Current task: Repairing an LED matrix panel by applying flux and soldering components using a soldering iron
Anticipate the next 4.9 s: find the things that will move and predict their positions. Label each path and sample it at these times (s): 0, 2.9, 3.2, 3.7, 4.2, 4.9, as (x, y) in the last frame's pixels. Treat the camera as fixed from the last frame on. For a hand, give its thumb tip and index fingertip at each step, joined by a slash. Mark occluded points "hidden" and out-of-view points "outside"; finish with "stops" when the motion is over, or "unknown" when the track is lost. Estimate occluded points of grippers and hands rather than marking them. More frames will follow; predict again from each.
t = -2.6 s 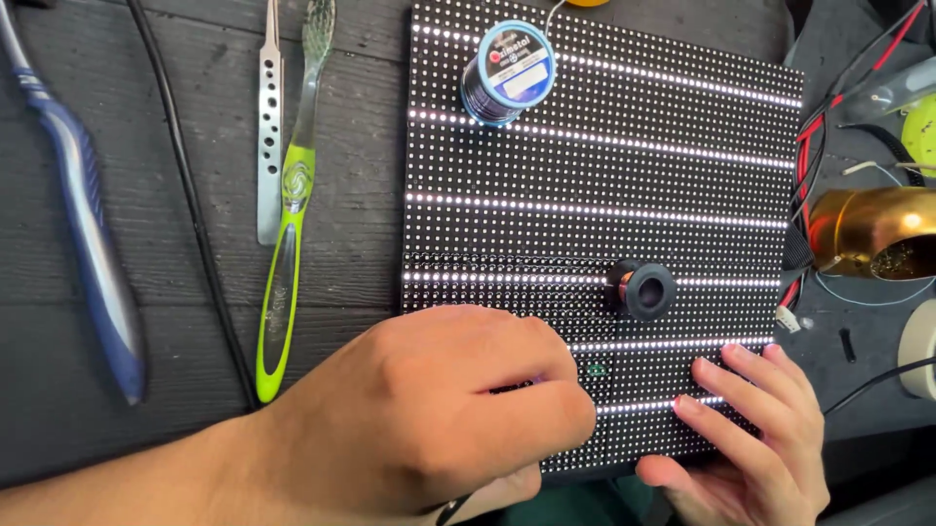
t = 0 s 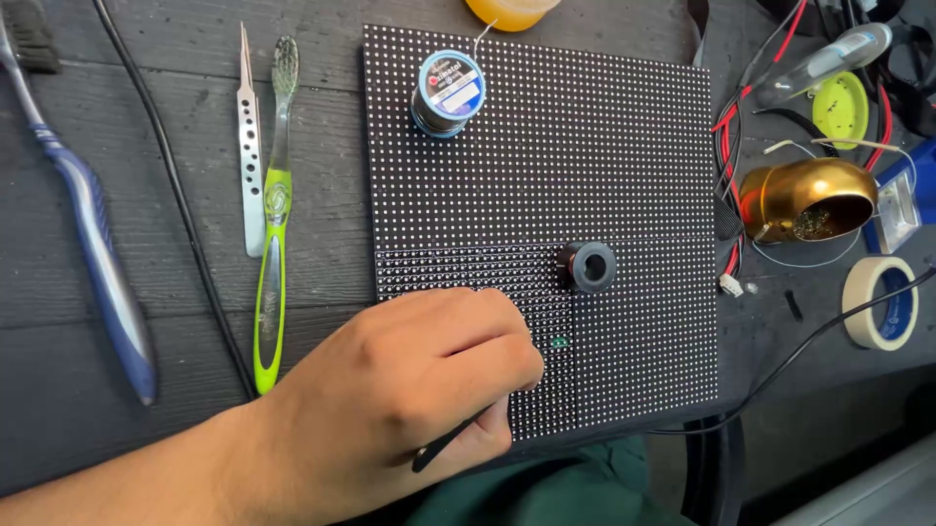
black tweezers: (453, 434) (427, 447) (423, 455) (423, 437) stops
left hand: (493, 368)/(510, 388) (481, 380)/(485, 382) (502, 405)/(499, 376) (499, 381)/(497, 368) (497, 378)/(496, 364) (502, 355)/(494, 368)
right hand: (865, 50)/(848, 39) (702, 491)/(708, 437) (606, 436)/(644, 348) (599, 419)/(629, 333) stops

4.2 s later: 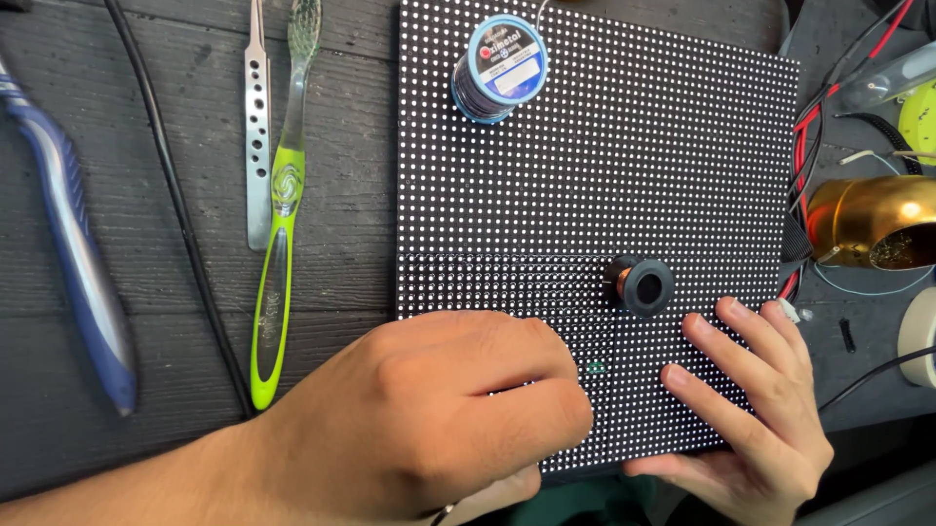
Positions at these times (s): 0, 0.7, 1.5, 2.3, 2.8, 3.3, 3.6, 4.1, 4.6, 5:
left hand: (534, 437)/(539, 432) (544, 417)/(537, 439) (534, 411)/(536, 436) stops

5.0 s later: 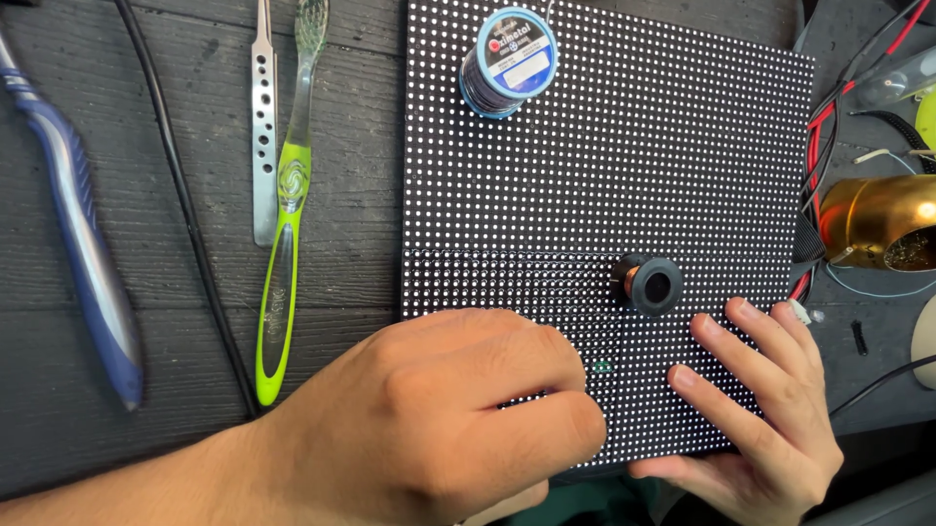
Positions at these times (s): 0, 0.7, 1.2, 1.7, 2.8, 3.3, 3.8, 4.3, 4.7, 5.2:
left hand: (549, 415)/(551, 441) (551, 419)/(551, 436) (547, 414)/(548, 437) (540, 418)/(547, 441) (521, 414)/(547, 435) (528, 417)/(546, 434) (533, 420)/(547, 434) (518, 418)/(540, 435) (536, 425)/(547, 436) (544, 407)/(547, 436)

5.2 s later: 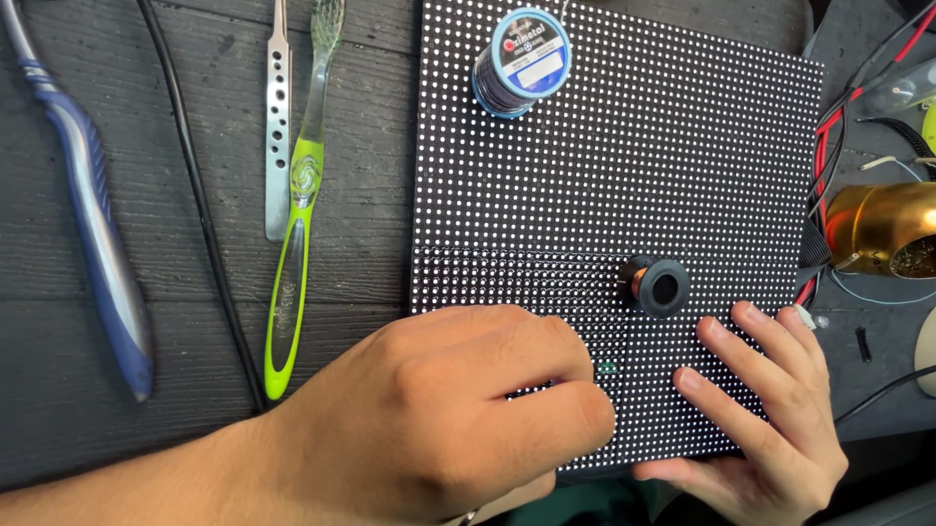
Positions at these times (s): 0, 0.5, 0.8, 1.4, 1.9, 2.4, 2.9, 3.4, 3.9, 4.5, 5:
left hand: (557, 405)/(561, 433) (559, 411)/(561, 434) (561, 412)/(562, 436) (560, 408)/(558, 432) (546, 411)/(558, 440) (555, 404)/(558, 432) (548, 412)/(558, 436) (544, 414)/(557, 435) (533, 422)/(552, 433) stops

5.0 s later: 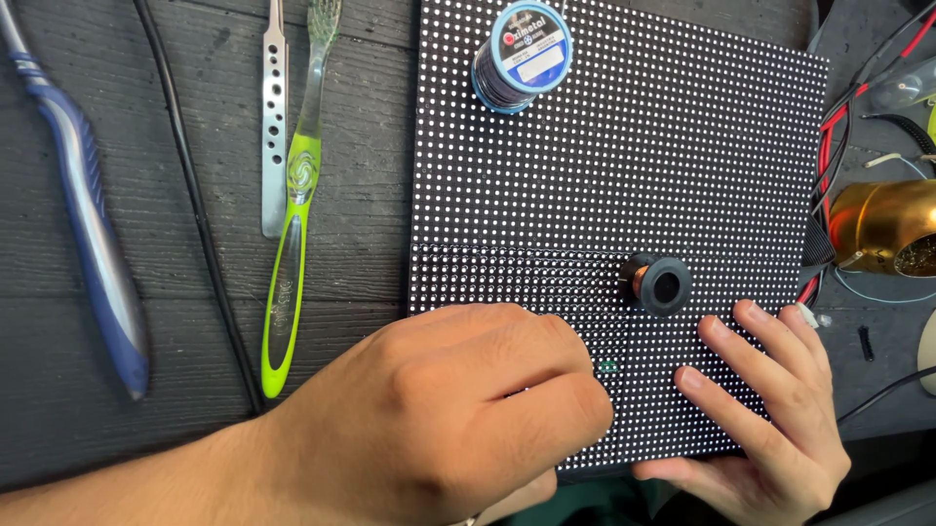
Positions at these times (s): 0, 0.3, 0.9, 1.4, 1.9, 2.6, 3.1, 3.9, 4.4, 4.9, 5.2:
black tweezers: (469, 522) (501, 493) (562, 438) (611, 394) (631, 382) (636, 391) (641, 394) stops
left hand: (536, 414)/(552, 431) (579, 400)/(554, 441) (596, 417)/(565, 460) (625, 420)/(600, 433) (635, 446)/(639, 408) (637, 450)/(646, 415) (638, 456)/(653, 417) (642, 449)/(655, 416) (646, 449)/(654, 414) (649, 450)/(643, 419) (655, 452)/(638, 427)
right hand: (642, 473)/(689, 373) (641, 473)/(690, 376) (644, 474)/(691, 375) (660, 472)/(710, 374) (678, 461)/(726, 368) (681, 463)/(732, 373) (677, 463)/(731, 374) (679, 470)/(725, 376) stops

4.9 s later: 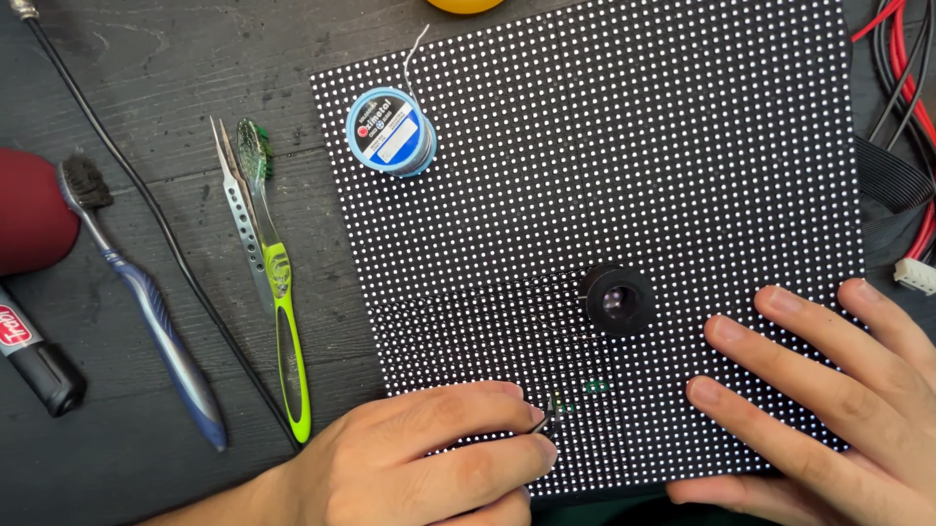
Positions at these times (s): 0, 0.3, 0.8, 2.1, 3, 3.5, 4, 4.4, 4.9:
black tweezers: (537, 425) (536, 427) (535, 426) (536, 426) (533, 428) (533, 427) (533, 426) (530, 425) (515, 413)
left hand: (533, 489)/(531, 455) (532, 492)/(527, 463) (527, 492)/(515, 478) (522, 494)/(506, 496) (522, 496)/(506, 495) (520, 497)/(501, 497) (518, 498)/(501, 500) (515, 495)/(499, 494) (489, 492)/(493, 481)

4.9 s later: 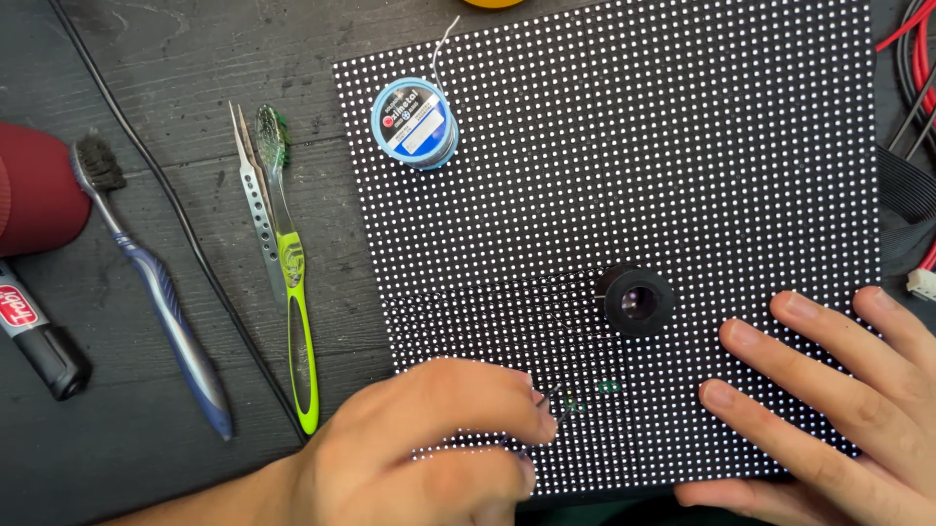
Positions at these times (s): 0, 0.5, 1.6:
black tweezers: (540, 408) outside outside
left hand: (514, 486)/(517, 475) outside outside
right hand: (676, 492)/(715, 387) outside/(796, 457) outside

